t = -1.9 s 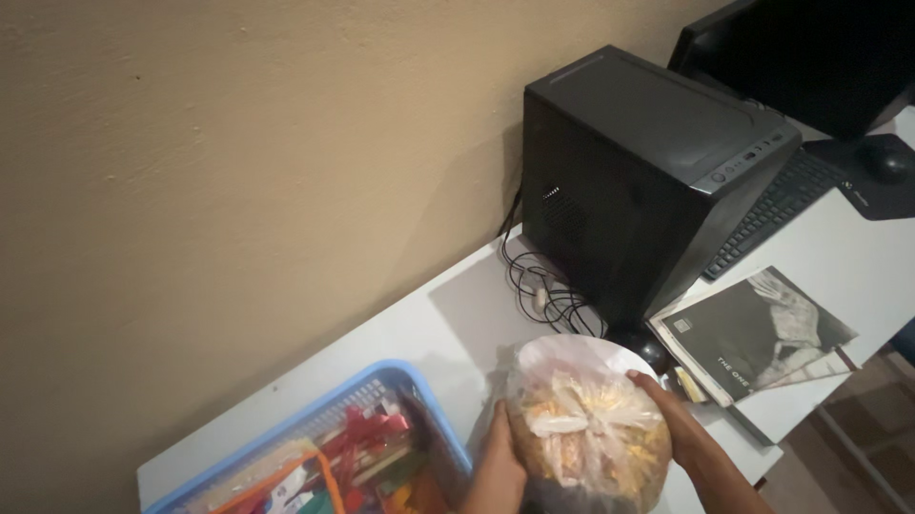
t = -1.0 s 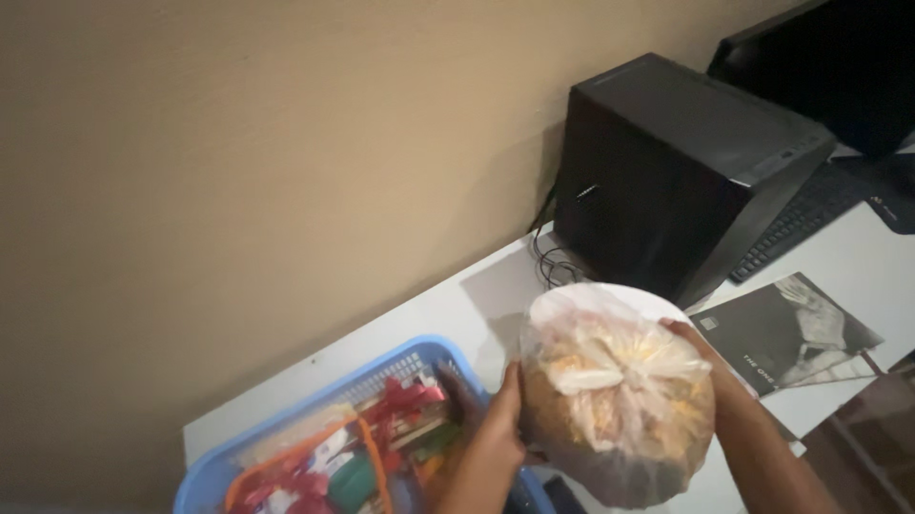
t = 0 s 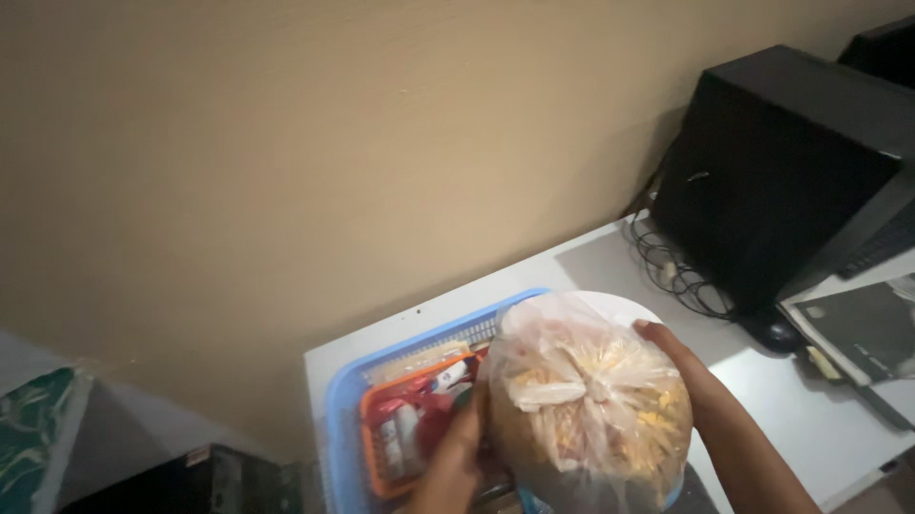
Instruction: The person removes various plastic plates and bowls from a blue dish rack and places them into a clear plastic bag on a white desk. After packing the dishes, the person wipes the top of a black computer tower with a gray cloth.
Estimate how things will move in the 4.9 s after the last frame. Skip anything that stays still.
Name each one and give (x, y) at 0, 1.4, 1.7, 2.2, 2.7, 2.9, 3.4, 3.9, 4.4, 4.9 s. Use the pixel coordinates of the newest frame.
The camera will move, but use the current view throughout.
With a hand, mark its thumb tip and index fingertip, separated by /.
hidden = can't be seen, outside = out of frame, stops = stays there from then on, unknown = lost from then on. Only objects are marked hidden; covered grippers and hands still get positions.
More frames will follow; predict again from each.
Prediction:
clear plastic bag of plates and bowls: (588, 403) (568, 430) (567, 433) (561, 432) (562, 432) (559, 429) (557, 425) (552, 420) (544, 413) (553, 418)
left hand: (472, 387)/(514, 393) (493, 438)/(508, 446) (493, 446)/(478, 454) (576, 439)/(547, 370) (579, 427)/(551, 371) (564, 420)/(535, 361) (550, 410)/(521, 361) (565, 434)/(540, 374) (576, 443)/(563, 383) outside/(585, 459)
right hand: (642, 324)/(608, 348) (595, 350)/(622, 370) (606, 347)/(623, 366) (609, 411)/(621, 378) (602, 398)/(600, 376) (624, 398)/(628, 362) (579, 455)/(614, 404) (628, 453)/(651, 405) (592, 436)/(612, 393) (670, 439)/(672, 436)

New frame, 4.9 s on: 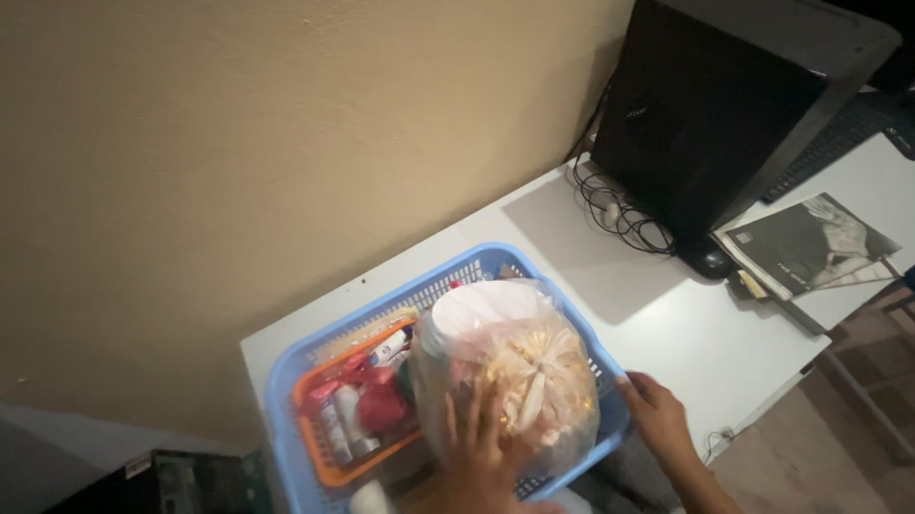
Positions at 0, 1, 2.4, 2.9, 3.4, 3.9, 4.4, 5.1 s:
clear plastic bag of plates and bowls: (505, 377) (507, 373) (502, 354) stops
blue plastic basket: (440, 395) (441, 389) (442, 372) stops
gray cloth: (632, 475) (632, 475) (802, 323) (777, 298) (712, 332) (719, 359) stops
small black clip: hidden hidden (699, 385) (687, 381) (678, 379) (663, 332) (580, 329) (430, 379)
left hand: (554, 486)/(540, 412) (563, 485)/(559, 425) (685, 377)/(679, 335) (661, 390)/(665, 383) (663, 385)/(664, 384) (669, 345)/(658, 328) (595, 344)/(579, 314) (430, 391)/(425, 363)
right hand: (620, 377)/(621, 373) (631, 364)/(627, 368) (776, 338)/(807, 302) (778, 315)/(783, 271) (708, 352)/(699, 312) (667, 333)/(652, 327) (599, 329)/(600, 315) (456, 388)/(454, 364)

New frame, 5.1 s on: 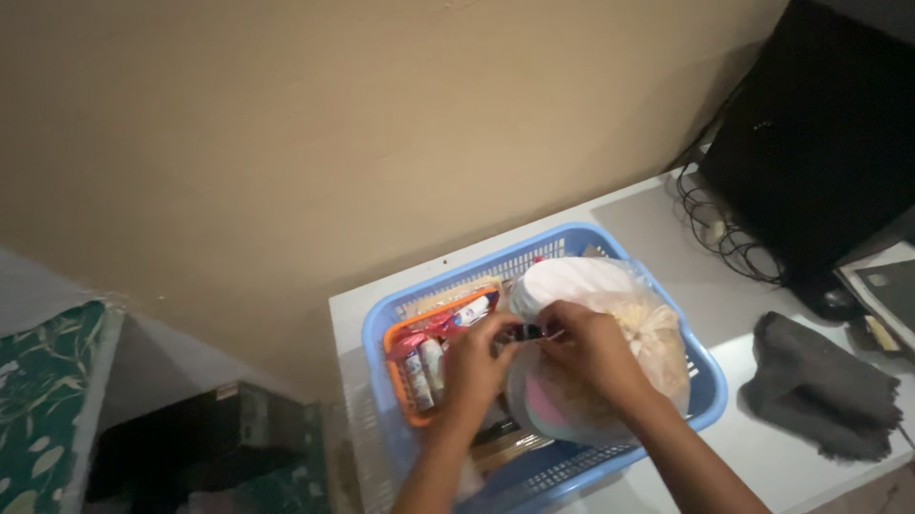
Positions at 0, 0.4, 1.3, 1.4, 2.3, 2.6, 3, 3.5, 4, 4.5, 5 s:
clear plastic bag of plates and bowls: (598, 350) (598, 350) (587, 343) (589, 345) (651, 231) stops
gray cloth: (821, 388) (821, 388) (821, 388) (821, 388) (793, 386) (779, 383) (811, 346) outside outside outside outside
small black clip: (526, 333) (476, 323) (473, 316) (473, 316) (473, 316) (473, 316) hidden hidden hidden hidden hidden
left hand: (520, 349)/(518, 322) (473, 335)/(467, 316) (567, 287)/(566, 257) (591, 288)/(590, 256) (798, 378)/(791, 309) (794, 370)/(791, 304) (820, 324)/(802, 264) outside outside outside outside
right hand: (545, 349)/(545, 327) (519, 338)/(513, 325) (587, 288)/(579, 269) (613, 287)/(604, 266) (780, 370)/(789, 326) (780, 386)/(782, 344) (826, 335)/(829, 298) outside outside outside outside/(906, 5)

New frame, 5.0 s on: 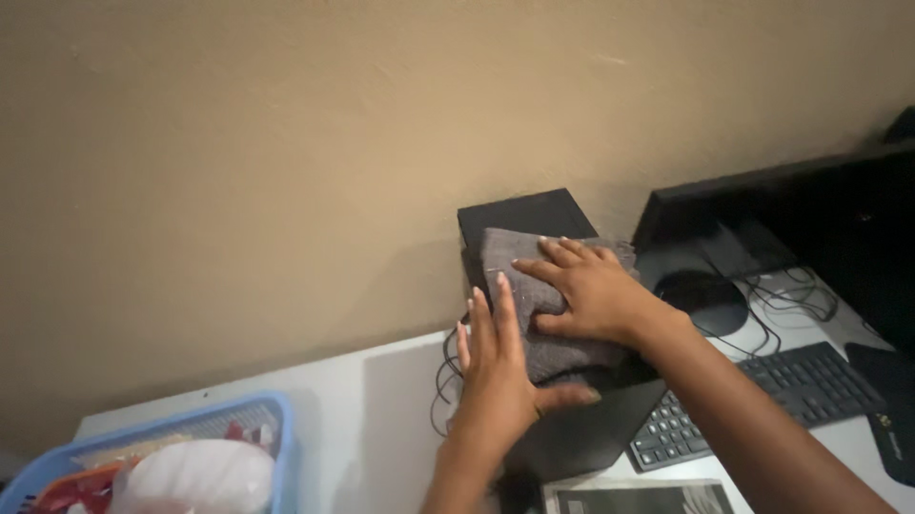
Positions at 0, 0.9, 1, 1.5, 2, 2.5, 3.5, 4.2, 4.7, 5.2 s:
gray cloth: (555, 297) (534, 228) (547, 237) (516, 244) (575, 300) (570, 267) (594, 286) (671, 390) (677, 358) (635, 364)
left hand: (587, 387)/(494, 282) (530, 276)/(472, 239) (520, 273)/(467, 239) (517, 280)/(464, 243) (516, 282)/(475, 245) (544, 291)/(508, 249) (522, 300)/(502, 259) (527, 300)/(518, 268) stops
right hand: (541, 327)/(516, 260) (523, 249)/(526, 205) (536, 261)/(541, 214) (509, 285)/(498, 235) (565, 338)/(553, 271) (549, 288)/(549, 231) (588, 284)/(586, 232) (630, 413)/(670, 366) (658, 375)/(695, 342) (599, 389)/(628, 366)

